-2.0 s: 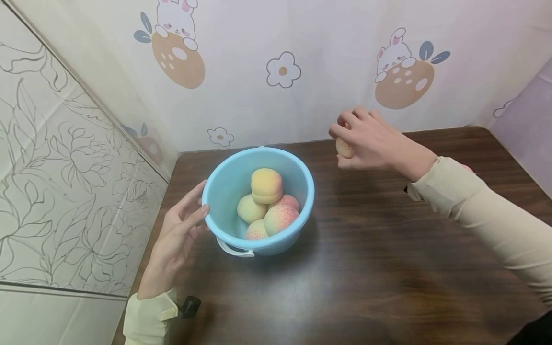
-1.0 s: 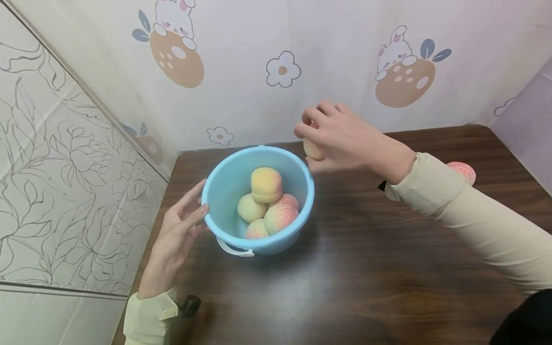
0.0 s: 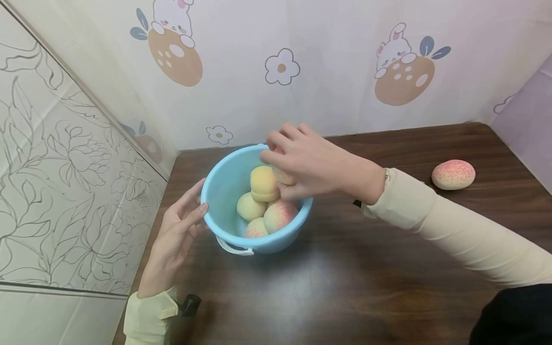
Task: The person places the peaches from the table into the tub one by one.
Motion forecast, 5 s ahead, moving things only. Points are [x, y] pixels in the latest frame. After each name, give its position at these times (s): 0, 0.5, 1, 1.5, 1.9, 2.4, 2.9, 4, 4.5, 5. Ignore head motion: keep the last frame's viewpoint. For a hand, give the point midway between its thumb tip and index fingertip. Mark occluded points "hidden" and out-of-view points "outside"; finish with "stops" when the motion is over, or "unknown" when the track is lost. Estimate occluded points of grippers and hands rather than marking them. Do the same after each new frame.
pink and yellow peach: [287, 171] [269, 187] [255, 198] [247, 205] [242, 218] stops
right hand: [290, 170] [274, 187] [255, 198] [244, 209] [250, 213] [257, 196] [282, 183] [346, 162] [383, 165] [411, 174]

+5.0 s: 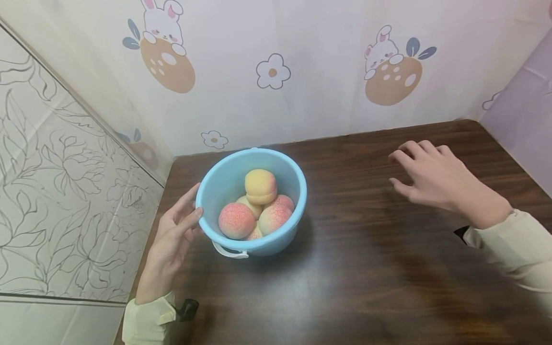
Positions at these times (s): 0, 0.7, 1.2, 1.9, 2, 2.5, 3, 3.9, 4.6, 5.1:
pink and yellow peach: [442, 171] [442, 173] [442, 172] [440, 172] [440, 172] [436, 171] [421, 167] [385, 163] [358, 161] [337, 162]
right hand: [402, 172] [434, 166] [438, 169] [437, 169] [437, 170] [432, 169] [417, 167] [383, 165] [359, 164] [336, 165]

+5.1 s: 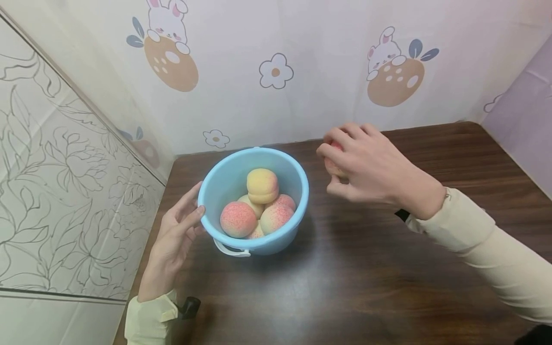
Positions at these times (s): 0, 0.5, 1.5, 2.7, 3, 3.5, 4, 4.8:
light blue plastic bucket: [254, 201] [254, 201] [254, 201] [254, 201] [254, 201] [254, 201] [273, 191] [317, 163]
pink and yellow peach: [238, 219] [238, 219] [238, 219] [238, 219] [238, 219] [238, 219] [255, 207] [293, 173]
pink and yellow peach: [340, 162] [316, 165] [280, 185] [281, 188] [281, 188] [281, 188] [298, 179] [340, 153]
left hand: [210, 197] [211, 197] [211, 197] [210, 197] [211, 197] [211, 197] [231, 182] [278, 146]
right hand: [339, 165] [312, 168] [278, 192] [297, 161] [303, 162] [305, 166] [324, 157] [369, 131]

